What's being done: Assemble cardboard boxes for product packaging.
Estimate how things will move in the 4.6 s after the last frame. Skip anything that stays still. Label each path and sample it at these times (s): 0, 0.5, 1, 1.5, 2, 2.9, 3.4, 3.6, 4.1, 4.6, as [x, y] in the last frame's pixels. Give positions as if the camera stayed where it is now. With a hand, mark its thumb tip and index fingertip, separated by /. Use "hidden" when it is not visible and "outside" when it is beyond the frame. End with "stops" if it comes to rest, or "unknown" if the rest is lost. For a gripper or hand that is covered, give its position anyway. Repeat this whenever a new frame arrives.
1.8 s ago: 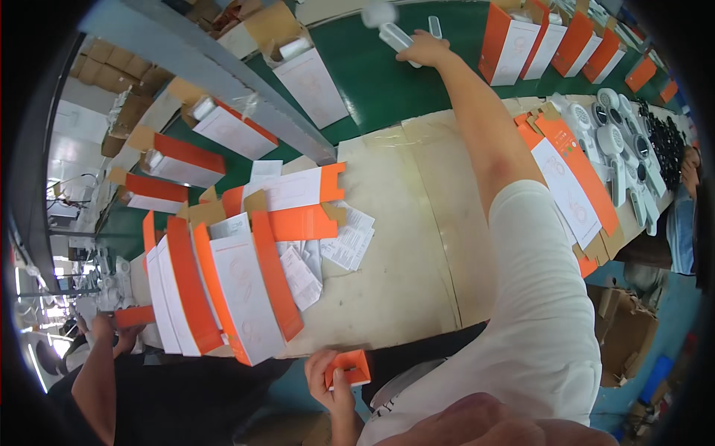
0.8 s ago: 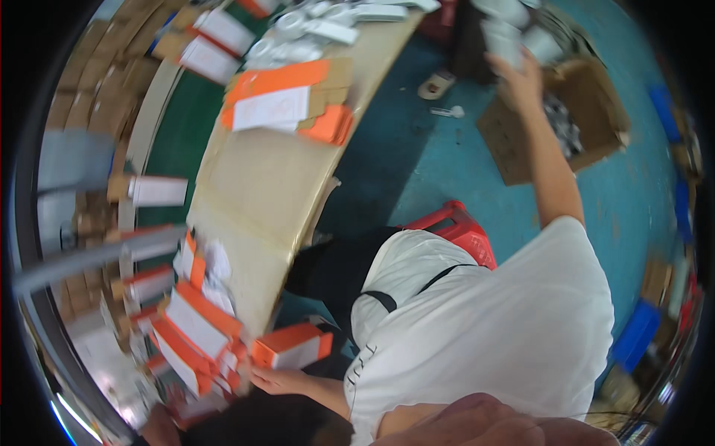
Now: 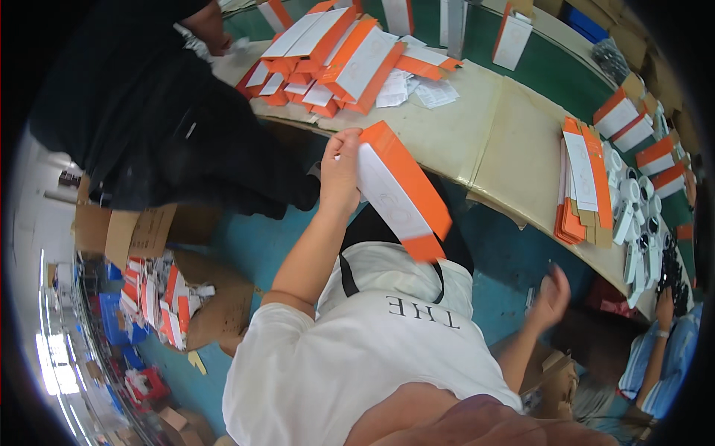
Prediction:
orange and white box: [400, 190] [389, 203] [363, 177] [372, 157] [382, 164] [340, 29] [328, 40] stops
orange and white box: [584, 175] [584, 175] [584, 175] [584, 175] [584, 175] [584, 164] [432, 122] [379, 140] stops
left hand: [348, 132]/[356, 128] [329, 164]/[329, 147] [368, 185]/[346, 160] [361, 184]/[338, 161] [353, 188]/[331, 154] [332, 21]/[327, 2] [422, 150]/[431, 116] [395, 175]/[412, 148] [403, 203]/[386, 140] [378, 168]/[351, 140]
right hand: [544, 279]/[556, 269] [386, 186]/[376, 153] [436, 102]/[439, 86] [444, 98]/[432, 87] [380, 159]/[374, 141] [579, 177]/[589, 166] [454, 135]/[456, 110] [420, 136]/[415, 106] [409, 147]/[394, 124] [404, 140]/[394, 117]

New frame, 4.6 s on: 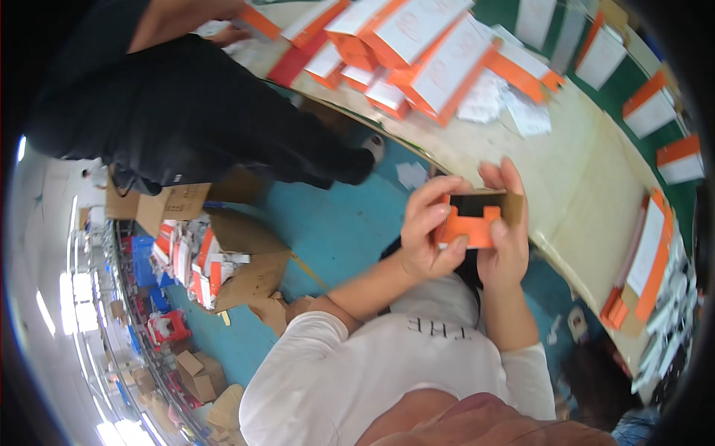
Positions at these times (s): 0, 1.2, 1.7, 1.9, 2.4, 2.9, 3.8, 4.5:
orange and white box: [475, 221] [450, 221] [435, 215] [433, 211] [452, 214] [472, 178] [325, 35] [330, 65]
orange and white box: [650, 251] [650, 251] [650, 251] [650, 251] [650, 251] [650, 251] [643, 253] [556, 224]
white paper leaflet: [528, 115] [528, 116] [550, 124] [566, 136] hidden hidden hidden hidden
left hand: [465, 241]/[445, 206] [400, 149]/[414, 144] [404, 170]/[425, 169] [398, 173]/[420, 168] [404, 179]/[426, 176] [430, 228]/[406, 190] [305, 33]/[290, 28] [535, 221]/[542, 171]
right hand: [509, 226]/[498, 164] [541, 130]/[545, 116] [570, 145]/[572, 138] [571, 153]/[575, 147] [480, 246]/[466, 240] [502, 188]/[505, 156] [633, 268]/[653, 267] [575, 261]/[581, 236]

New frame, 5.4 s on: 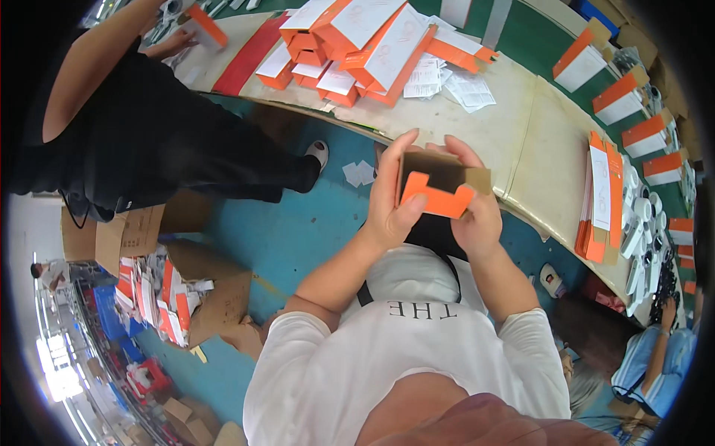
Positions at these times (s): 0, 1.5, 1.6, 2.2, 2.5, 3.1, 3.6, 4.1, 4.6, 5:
orange and white box: [438, 190] [372, 166] [372, 165] [382, 162] [384, 164] [385, 178] [344, 120] [255, 49] stops
orange and white box: [603, 190] [603, 190] [603, 190] [603, 190] [603, 190] [603, 190] [603, 190] [603, 177] [491, 157] [432, 168]
white paper leaflet: hidden [467, 82] [467, 82] [472, 91] [488, 93] hidden hidden hidden hidden hidden
left hand: [427, 197]/[411, 134] [393, 174]/[364, 145] [374, 160]/[348, 138] [348, 169]/[367, 162] [349, 175]/[367, 169] [351, 169]/[369, 164] [324, 177]/[286, 144] [248, 55]/[226, 57] [472, 172]/[466, 123] [423, 197]/[437, 168]
right hand: [463, 183]/[446, 139] [485, 264]/[444, 229] [500, 264]/[458, 248] [489, 104]/[487, 94] [512, 106]/[509, 96] [414, 199]/[405, 182] [409, 127]/[402, 104] [588, 176]/[604, 166] [527, 179]/[527, 150] [444, 170]/[448, 116]

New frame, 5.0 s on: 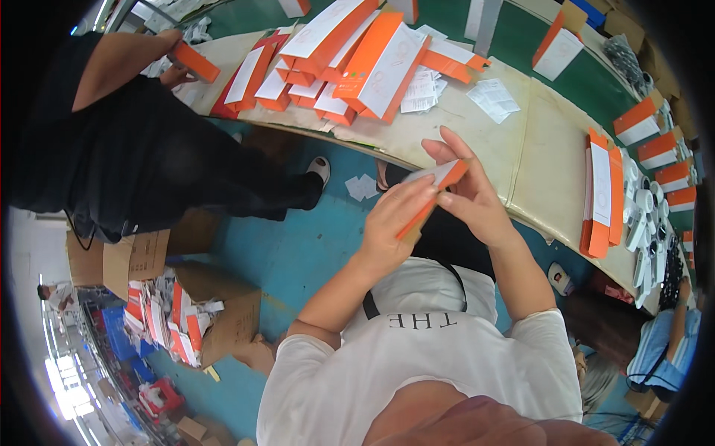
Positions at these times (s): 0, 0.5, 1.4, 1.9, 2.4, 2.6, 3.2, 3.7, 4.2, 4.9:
orange and white box: [430, 192] [416, 206] [407, 208] [413, 211] [414, 207] [413, 216] [415, 209] [417, 201] [385, 187] [401, 209]
white paper leaflet: hidden hidden hidden hidden hidden [507, 80] [507, 80] [507, 80] [522, 71] hidden
left hand: [424, 215]/[435, 186] [448, 258]/[419, 177] [408, 205]/[395, 167] [411, 221]/[400, 201] [407, 205]/[382, 181] [410, 218]/[409, 210] [440, 235]/[413, 204] [430, 211]/[406, 198] [367, 163]/[353, 147] [339, 180]/[362, 176]
right hand: [443, 188]/[443, 132] [457, 201]/[441, 155] [428, 204]/[428, 150] [436, 199]/[436, 147] [438, 202]/[442, 156] [441, 194]/[429, 151] [420, 209]/[405, 178] [437, 179]/[422, 160] [536, 95]/[531, 86] [428, 247]/[415, 223]

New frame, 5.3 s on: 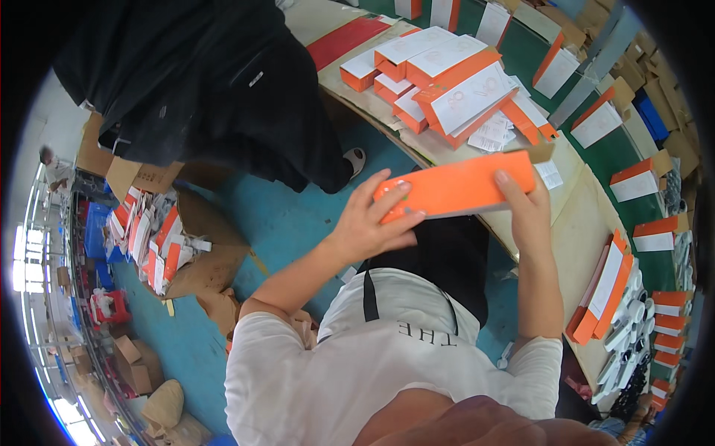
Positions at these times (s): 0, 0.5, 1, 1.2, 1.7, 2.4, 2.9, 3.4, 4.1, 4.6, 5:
orange and white box: [460, 187] [326, 18] [341, 40] stops
orange and white box: [609, 282] [609, 282] [608, 280] [613, 275] [526, 230] [476, 239] [478, 258] [464, 236] [468, 237] [455, 223] [442, 231]
left hand: [406, 227]/[415, 203] [305, 36]/[300, 35] [416, 104]/[416, 89] [484, 206]/[495, 183] [492, 244]/[519, 223] [477, 227]/[452, 160] [461, 275]/[455, 231] [475, 229]/[453, 195] [464, 230]/[460, 213] [444, 214]/[431, 182] [397, 172]/[417, 176]
right hand: [500, 175]/[496, 161] [600, 258]/[618, 249] [592, 292]/[604, 285] [607, 298]/[618, 287] [544, 236]/[560, 195] [494, 254]/[496, 200] [521, 261]/[513, 188] [481, 230]/[480, 177] [470, 231]/[468, 198] [504, 195]/[494, 157] [562, 179]/[565, 171]

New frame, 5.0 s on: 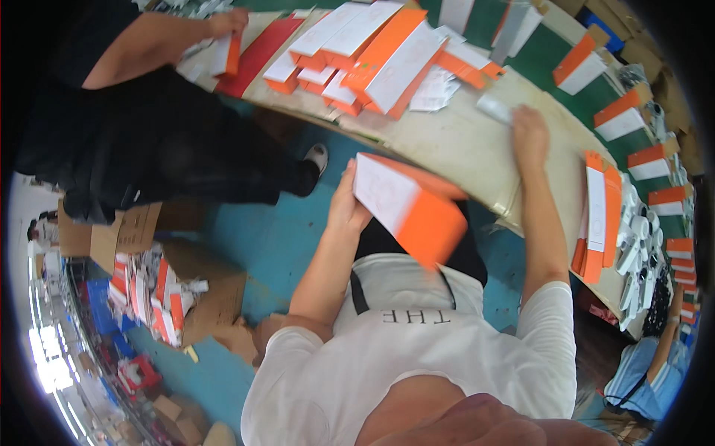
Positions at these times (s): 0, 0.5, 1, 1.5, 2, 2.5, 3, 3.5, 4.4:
orange and white box: [408, 206] [396, 189] [404, 193] [404, 206] [313, 78] [273, 41] [262, 39] [262, 39] hidden
orange and white box: [600, 210] [600, 210] [600, 210] [600, 210] [600, 210] [601, 219] [485, 166] [487, 172] [503, 242]
orange and white box: [397, 62] [397, 62] [397, 62] [397, 62] [397, 62] [397, 62] [397, 62] [397, 62] [284, 59]
white paper leaflet: [495, 109] [442, 193] [451, 210] hidden hidden hidden hidden hidden hidden
left hand: [349, 161]/[371, 158] [346, 175]/[363, 172] [343, 179]/[357, 173] [356, 184]/[359, 175] [319, 138]/[289, 114] [246, 48]/[236, 49] [479, 171]/[432, 107] [465, 206]/[469, 177] [282, 78]/[318, 51]
right hand: [522, 115]/[523, 105] [472, 188]/[462, 169] [463, 175]/[458, 162] [421, 220]/[417, 198] [472, 161]/[482, 126] [587, 226]/[607, 214] [504, 189]/[508, 160] [493, 171]/[496, 128] [569, 210]/[559, 172]

